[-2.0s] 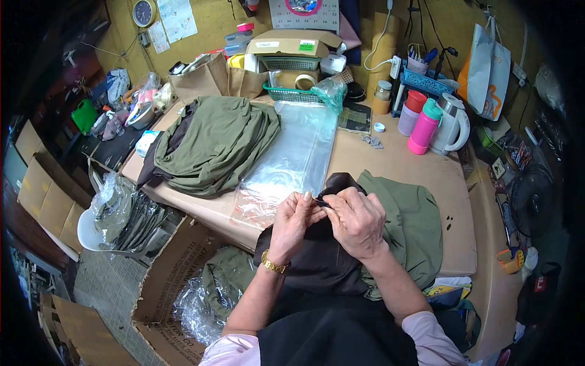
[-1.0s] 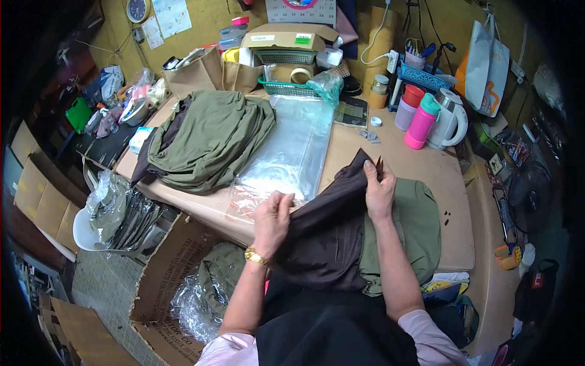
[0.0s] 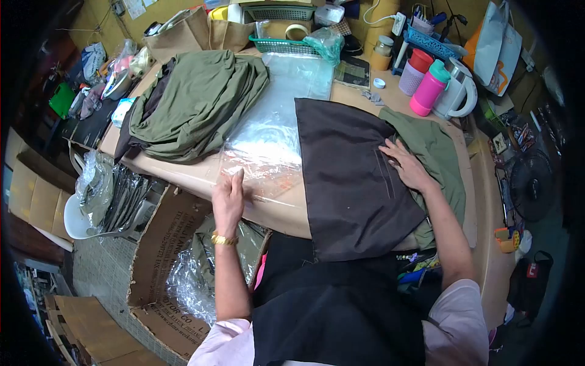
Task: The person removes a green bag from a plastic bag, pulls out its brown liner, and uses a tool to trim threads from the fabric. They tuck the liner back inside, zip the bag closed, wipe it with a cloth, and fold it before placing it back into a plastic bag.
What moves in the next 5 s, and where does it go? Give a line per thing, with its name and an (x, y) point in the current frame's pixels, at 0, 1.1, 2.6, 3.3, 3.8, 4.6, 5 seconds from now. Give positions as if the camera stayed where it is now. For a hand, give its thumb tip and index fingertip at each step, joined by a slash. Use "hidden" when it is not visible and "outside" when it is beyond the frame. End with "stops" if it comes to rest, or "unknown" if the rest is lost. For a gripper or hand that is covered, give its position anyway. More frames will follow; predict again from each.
green bag with brown liner: (375, 178) (376, 154) (371, 164) (368, 164) (371, 163) (363, 180) (366, 174)
black thread snips: hidden (328, 216) (328, 217) (303, 231) (337, 205) (324, 223) (334, 209)
left hand: (242, 171)/(245, 190) (320, 239)/(325, 229) (289, 220)/(297, 225) (293, 219)/(304, 224) (272, 222)/(279, 235) (254, 217)/(262, 233) (245, 226)/(243, 219)
right hand: (394, 161)/(382, 146) (326, 218)/(325, 207) (328, 219)/(328, 206) (316, 233)/(316, 231) (327, 207)/(332, 191) (325, 221)/(317, 199) (339, 208)/(330, 192)

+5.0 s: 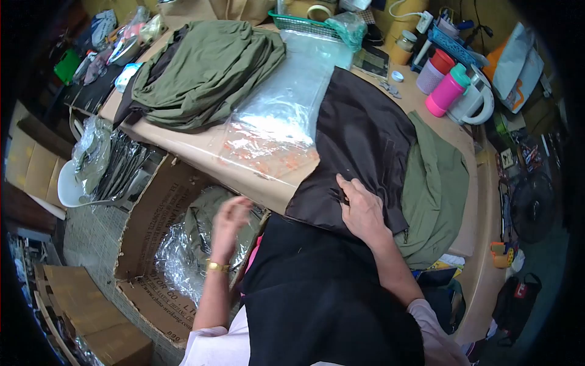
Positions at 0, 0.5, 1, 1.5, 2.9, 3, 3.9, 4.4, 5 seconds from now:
green bag with brown liner: (379, 165) (376, 166) (337, 160) (298, 37) (264, 21) (262, 13) (324, 151) (344, 167) (397, 142)
black thread snips: (344, 196) (382, 147) (410, 106) stops
left hand: (244, 204)/(243, 196) (280, 217)/(286, 216) (223, 190)/(243, 177) (89, 166)/(83, 111) unknown
right hand: (347, 196)/(340, 178) (400, 106)/(400, 103) (371, 81)/(383, 72) outside unknown

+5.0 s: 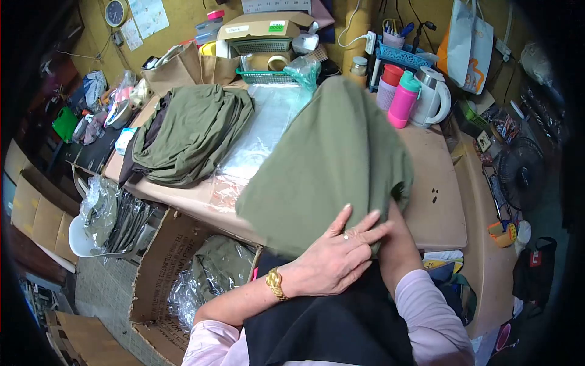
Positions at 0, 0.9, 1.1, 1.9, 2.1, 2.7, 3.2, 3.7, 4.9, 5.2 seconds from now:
green bag with brown liner: (329, 165) (357, 253) (364, 224) (423, 215) (371, 248) (381, 245) (364, 177) (333, 179) (318, 139) (320, 178)
left hand: (362, 256)/(357, 252) (334, 180)/(355, 185) (319, 175)/(327, 144) (353, 125)/(344, 124) (328, 158)/(328, 163) (322, 162)/(320, 160) (316, 180)/(330, 158) (215, 141)/(235, 140) (234, 212)/(241, 191) (298, 239)/(296, 221)
right hand: (332, 149)/(331, 115) (345, 209)/(338, 172) (354, 202)/(346, 164) (374, 175)/(363, 142) (370, 181)/(358, 150) (366, 191)/(350, 163) (329, 156)/(324, 148) (435, 178)/(431, 157) (426, 172)/(410, 154) (373, 221)/(371, 207)

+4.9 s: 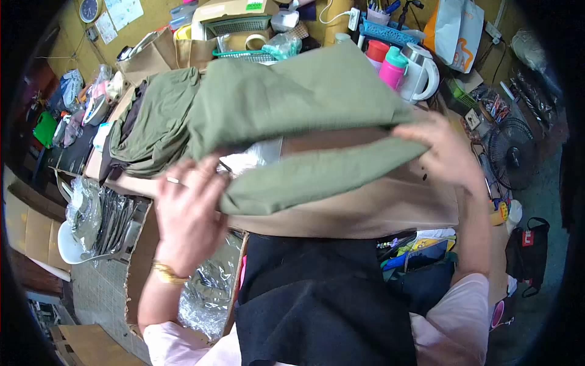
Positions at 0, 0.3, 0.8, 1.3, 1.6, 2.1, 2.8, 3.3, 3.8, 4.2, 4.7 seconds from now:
green bag with brown liner: (302, 114) (305, 158) (304, 148) (299, 148) (300, 150) (301, 148) (301, 154) (308, 150) (306, 152) stops
left hand: (214, 202)/(219, 177) (286, 224)/(282, 206) (269, 192)/(270, 181) (287, 197)/(282, 179) (301, 191)/(298, 181) (310, 179)/(307, 175) (251, 209)/(241, 200) (276, 210)/(270, 200) (277, 229)/(273, 210) (277, 220)/(274, 216) (278, 229)/(271, 210)
right hand: (421, 149)/(403, 129) (365, 201)/(361, 186) (330, 198)/(331, 175) (318, 199)/(319, 177) (312, 207)/(310, 183) (313, 210)/(311, 189) (332, 195)/(328, 181) (281, 210)/(284, 200) (284, 211)/(284, 204) (284, 205)/(288, 208) (280, 197)/(289, 203)

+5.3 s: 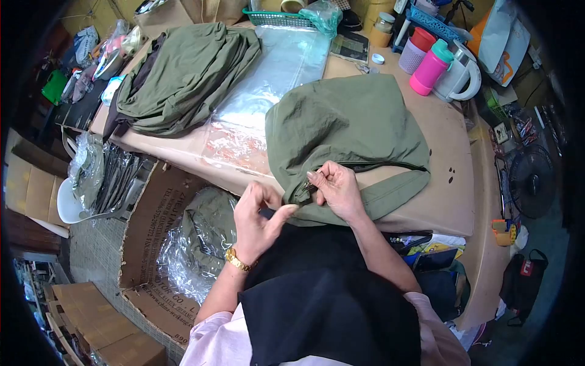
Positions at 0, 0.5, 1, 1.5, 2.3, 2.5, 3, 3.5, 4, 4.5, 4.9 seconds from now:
green bag with brown liner: (344, 131) (335, 135) (348, 146) (351, 123) (338, 118) (337, 114) (340, 116) (335, 120) (343, 118) (342, 118) (337, 117)
left hand: (294, 204)/(282, 201) (265, 194)/(260, 194) (254, 178)/(241, 146) (254, 64)/(255, 74) (387, 187)/(375, 177) (372, 169)/(366, 173) (377, 165)/(364, 158) (376, 164)/(362, 165) (348, 185)/(340, 178) (368, 166)/(355, 163) (373, 179)/(366, 174)
right hand: (307, 172)/(316, 180) (380, 158)/(386, 161) (437, 176)/(446, 168) (433, 83)/(429, 84) (413, 141)/(412, 159) (411, 163)/(402, 171) (378, 176)/(378, 164) (379, 174)/(369, 164) (382, 171)/(375, 162) (364, 181)/(367, 171) (368, 184)/(372, 161)

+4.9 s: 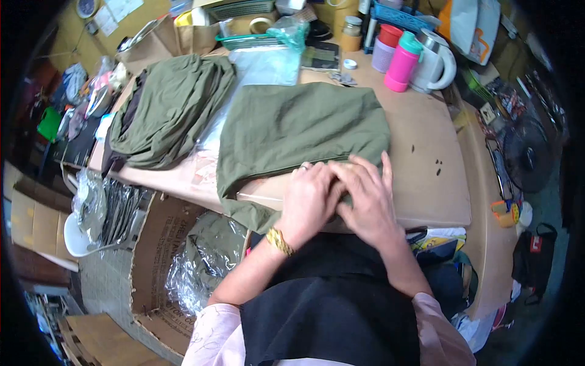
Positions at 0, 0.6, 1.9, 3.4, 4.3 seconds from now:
green bag with brown liner: (302, 133) (286, 135) (326, 134) (324, 135) (320, 151)
left hand: (343, 187)/(336, 182) (300, 221)/(306, 206) (290, 196)/(298, 199) (291, 203)/(299, 197) (254, 199)/(248, 185)
right hand: (339, 192)/(338, 170) (314, 177)/(320, 171) (302, 181)/(307, 179) (303, 181)/(309, 165) (376, 196)/(372, 167)

